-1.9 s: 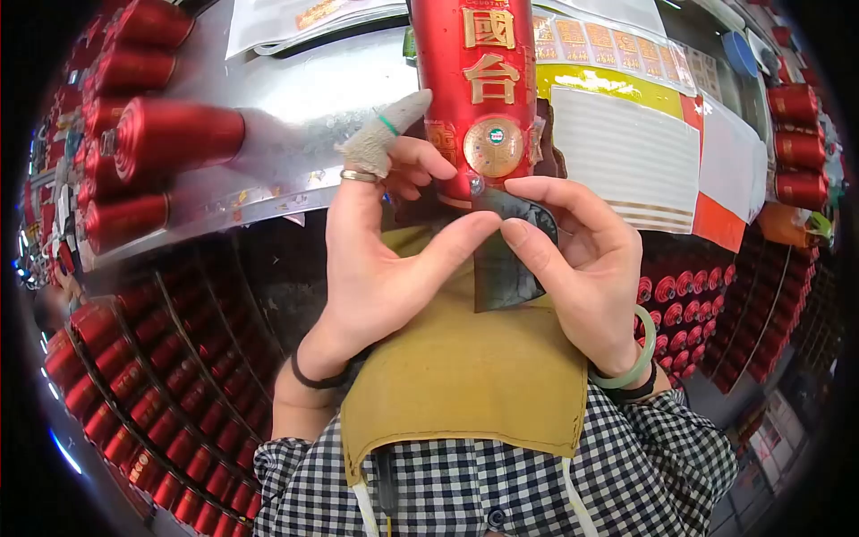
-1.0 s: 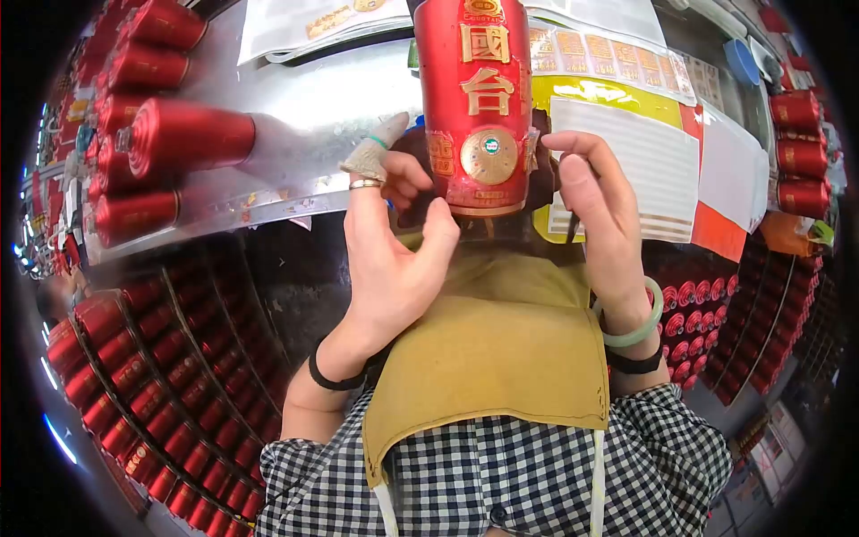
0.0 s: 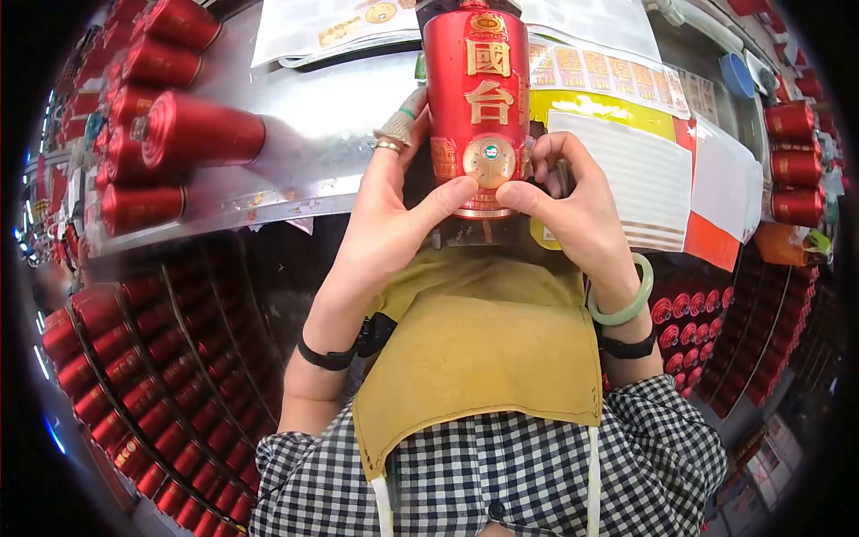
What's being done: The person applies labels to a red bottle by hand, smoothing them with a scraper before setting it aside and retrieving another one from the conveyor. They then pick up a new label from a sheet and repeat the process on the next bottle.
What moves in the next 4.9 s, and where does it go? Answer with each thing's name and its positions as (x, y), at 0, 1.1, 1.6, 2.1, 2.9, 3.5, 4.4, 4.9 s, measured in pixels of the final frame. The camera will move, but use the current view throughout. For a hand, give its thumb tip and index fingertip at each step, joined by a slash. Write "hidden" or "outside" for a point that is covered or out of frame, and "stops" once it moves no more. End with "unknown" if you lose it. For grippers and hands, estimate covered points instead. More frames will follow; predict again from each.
left hand: (473, 182)/(427, 98) (462, 145)/(425, 88) (491, 195)/(432, 93) (502, 194)/(434, 90) (454, 161)/(422, 99) unknown
right hand: (499, 190)/(529, 161) (506, 182)/(526, 167) (500, 192)/(526, 165) (528, 160)/(528, 161) (496, 194)/(525, 162) (497, 193)/(527, 160) (497, 192)/(527, 161) (487, 194)/(527, 159)

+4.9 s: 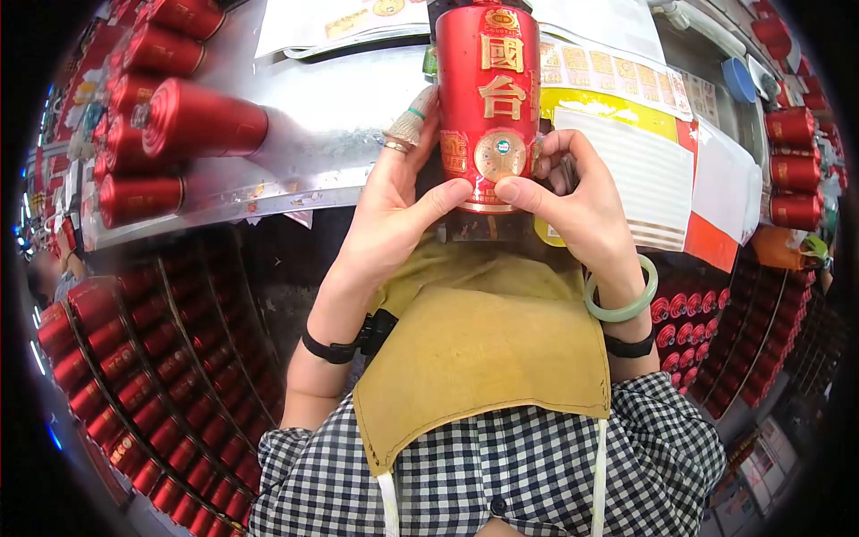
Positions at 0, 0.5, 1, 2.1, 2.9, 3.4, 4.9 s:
dark green scraper: (568, 172) (574, 170) (578, 180) (583, 155) (594, 156) (586, 154) (579, 191)
gold patterned label strip: (536, 154) (534, 153) (523, 153) (519, 157) (516, 159) (508, 160) (497, 151)
left hand: (472, 184)/(431, 98) (482, 218)/(454, 137) (469, 190)/(470, 180) (493, 194)/(499, 182) (493, 194)/(487, 154) (490, 196)/(469, 149) (472, 164)/(448, 103)
right hand: (497, 188)/(535, 155) (527, 164)/(536, 155) (531, 175)/(539, 164) (527, 153)/(531, 138) (541, 151)/(535, 140) (529, 158)/(525, 136) (527, 183)/(523, 170)

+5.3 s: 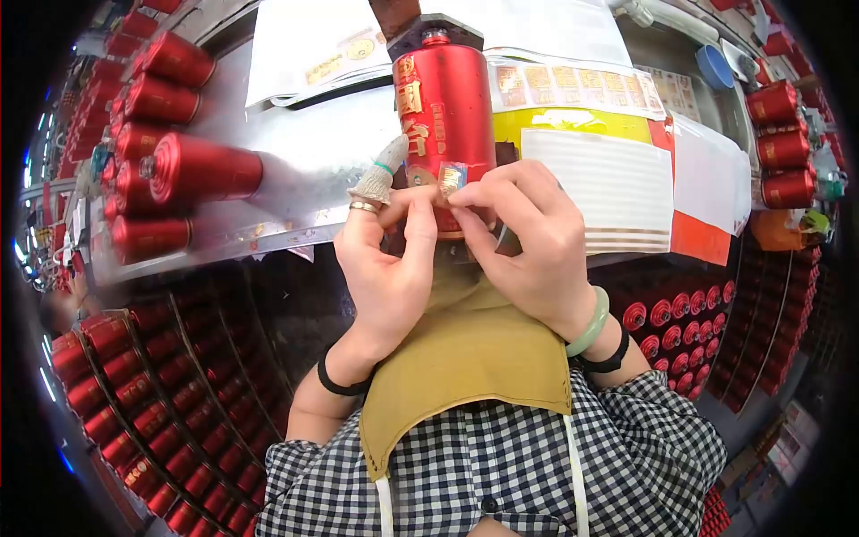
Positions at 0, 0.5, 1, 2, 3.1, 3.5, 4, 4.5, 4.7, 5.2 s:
dark green scraper: (506, 236) (541, 230) (547, 191) (557, 192) (543, 188) (540, 187) (538, 188) (547, 169) (500, 195) (519, 176)
gold patterned label strip: (452, 180) (468, 183) (473, 185) (474, 186) (471, 185) (471, 186) (469, 186) (471, 185) (451, 186) (480, 181)
left hand: (422, 201)/(395, 147) (425, 214)/(432, 174) (433, 180)/(385, 117) (443, 184)/(401, 106) (456, 183)/(401, 107) (457, 181)/(410, 105) (457, 180)/(413, 109) (456, 181)/(412, 110) (455, 181)/(413, 110) (451, 170)/(394, 105)
right hand: (467, 213)/(469, 199) (497, 204)/(499, 193) (498, 172)/(506, 172) (509, 182)/(513, 176) (499, 179)/(500, 170) (496, 180)/(496, 168) (498, 179)/(494, 168) (550, 159)/(549, 135) (514, 181)/(506, 148) (521, 177)/(515, 153)

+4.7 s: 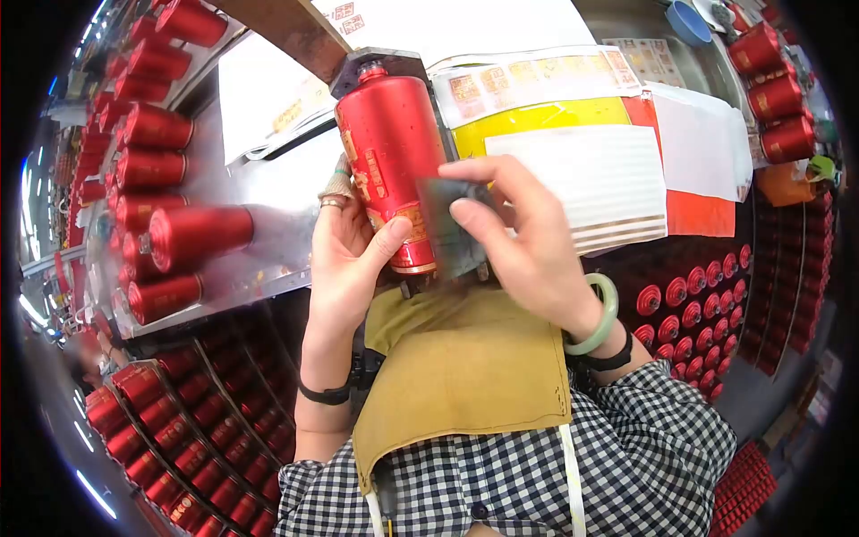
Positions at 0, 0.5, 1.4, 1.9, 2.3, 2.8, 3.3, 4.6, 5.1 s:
dark green scraper: (452, 226) (477, 196) (488, 177) (503, 204) (490, 210) (488, 210) (494, 201) (412, 233) (473, 147)
gold patterned label strip: (409, 222) (432, 214) (440, 213) (445, 210) (451, 205) (447, 207) (447, 210) (422, 216) (430, 214)
left hand: (408, 218)/(363, 151) (395, 214)/(340, 154) (371, 237)/(355, 177) (423, 283)/(385, 238) (397, 243)/(365, 185) (387, 240)/(354, 185) (448, 272)/(442, 244) (434, 250)/(359, 197) (441, 246)/(398, 207)
right hand: (465, 208)/(451, 175) (479, 197)/(469, 174) (495, 155)/(477, 139) (486, 181)/(478, 160) (440, 247)/(455, 197) (444, 242)/(461, 202) (458, 207)/(461, 188) (445, 231)/(412, 225) (491, 158)/(463, 131)

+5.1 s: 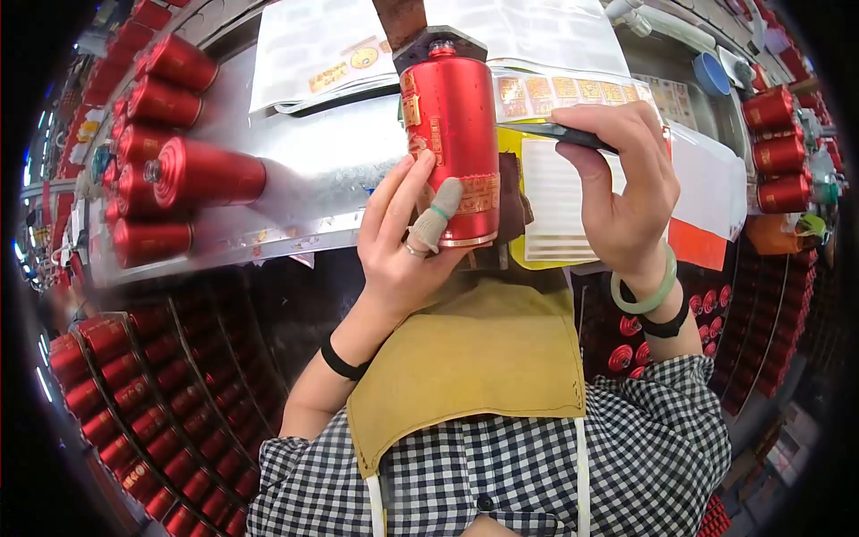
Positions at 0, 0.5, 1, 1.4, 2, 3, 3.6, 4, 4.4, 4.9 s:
dark green scraper: (557, 133) (474, 156) (564, 138) (515, 125) hidden hidden (427, 187) (548, 87) (538, 125) (559, 170)
gold patterned label strip: (476, 193) (456, 198) (456, 196) (470, 194) hidden hidden hidden hidden hidden hidden
left hand: (475, 228)/(454, 178) (457, 223)/(420, 174) (480, 228)/(495, 183) (463, 223)/(407, 152) (471, 230)/(402, 146) (476, 228)/(405, 154) (478, 217)/(399, 144) (459, 228)/(431, 165) (456, 227)/(448, 167) (453, 237)/(458, 212)
right hand: (566, 147)/(557, 117) (515, 173)/(491, 163) (571, 146)/(572, 123) (517, 162)/(503, 145) (494, 218)/(471, 213) (479, 227)/(448, 220) (467, 160)/(458, 142) (554, 83)/(556, 62) (546, 110)/(556, 86) (569, 154)/(575, 129)

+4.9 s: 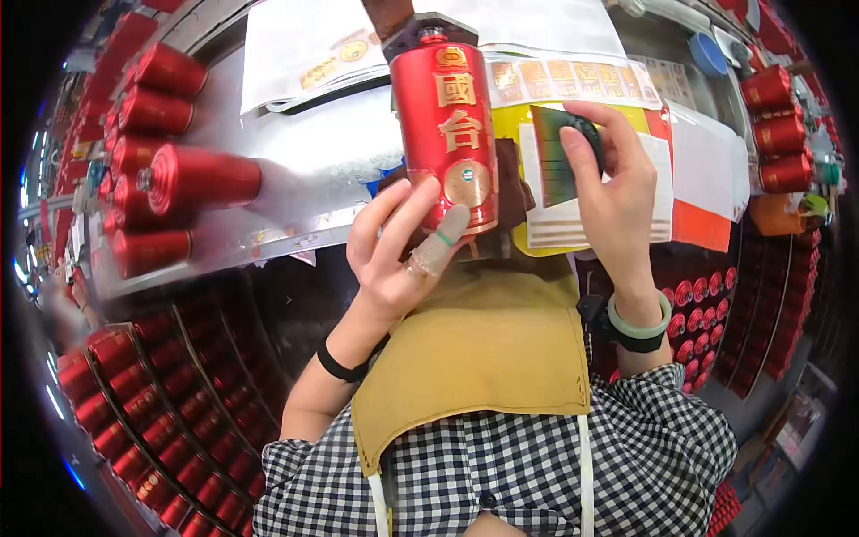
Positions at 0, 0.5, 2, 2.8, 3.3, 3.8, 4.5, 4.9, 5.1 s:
dark green scraper: (558, 153) (538, 181) (526, 175) (525, 176) (545, 176) (544, 173) (544, 176) (544, 171) (533, 168)
gold patterned label strip: hidden (491, 178) (492, 173) (492, 173) (476, 181) (477, 180) (471, 182) (465, 182) (473, 181)
left hand: (452, 227)/(455, 201) (445, 220)/(443, 220) (448, 209)/(397, 136) (451, 239)/(449, 231) (452, 219)/(438, 212) (467, 226)/(479, 207) (462, 210)/(452, 183) (458, 212)/(433, 180) (456, 210)/(454, 172)
right hand: (567, 136)/(572, 111) (545, 172)/(549, 157) (477, 206)/(499, 169) (478, 199)/(497, 168) (506, 178)/(511, 170) (508, 173)/(507, 173) (521, 157)/(522, 129) (543, 138)/(534, 116) (539, 134)/(527, 115)

